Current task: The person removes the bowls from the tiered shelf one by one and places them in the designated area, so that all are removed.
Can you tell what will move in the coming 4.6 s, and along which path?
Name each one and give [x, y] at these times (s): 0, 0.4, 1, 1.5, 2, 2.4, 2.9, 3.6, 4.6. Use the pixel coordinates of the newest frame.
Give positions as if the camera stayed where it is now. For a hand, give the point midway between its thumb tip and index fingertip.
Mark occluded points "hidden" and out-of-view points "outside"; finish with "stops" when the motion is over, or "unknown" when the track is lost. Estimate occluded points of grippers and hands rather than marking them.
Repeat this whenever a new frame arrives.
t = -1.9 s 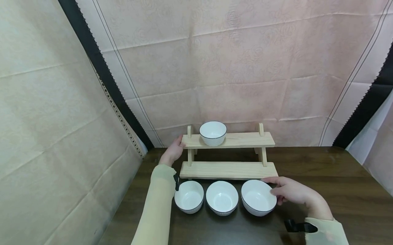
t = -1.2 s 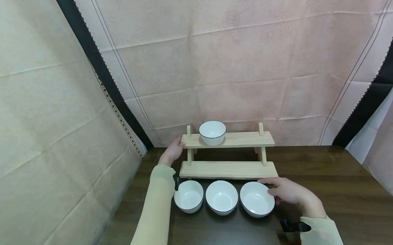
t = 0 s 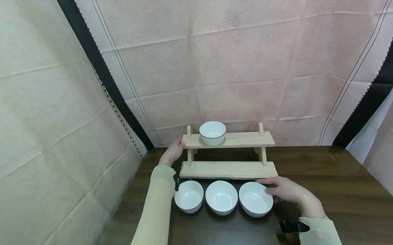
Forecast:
right hand: [259, 187] [260, 188] [259, 175] [245, 160] [232, 144] [227, 134] [224, 130] [219, 131] [223, 131]

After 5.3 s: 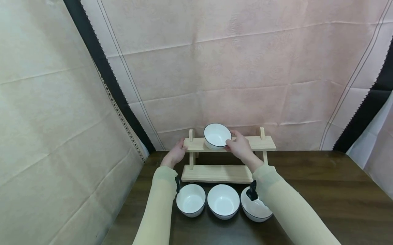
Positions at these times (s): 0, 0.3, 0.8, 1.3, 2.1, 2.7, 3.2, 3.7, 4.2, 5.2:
white bowl with dark rim: [217, 136] [218, 137] [219, 137] [224, 137] [236, 151] [242, 160] [246, 161] [250, 162] [263, 167] [297, 194]
right hand: [227, 136] [227, 137] [229, 137] [235, 139] [247, 153] [254, 162] [258, 162] [261, 162] [274, 166] [298, 181]

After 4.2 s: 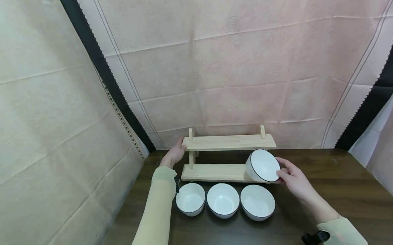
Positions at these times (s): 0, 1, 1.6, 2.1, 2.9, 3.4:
white bowl with dark rim: [263, 166] [298, 194] [295, 200] stops
right hand: [274, 165] [299, 180] [293, 184] stops

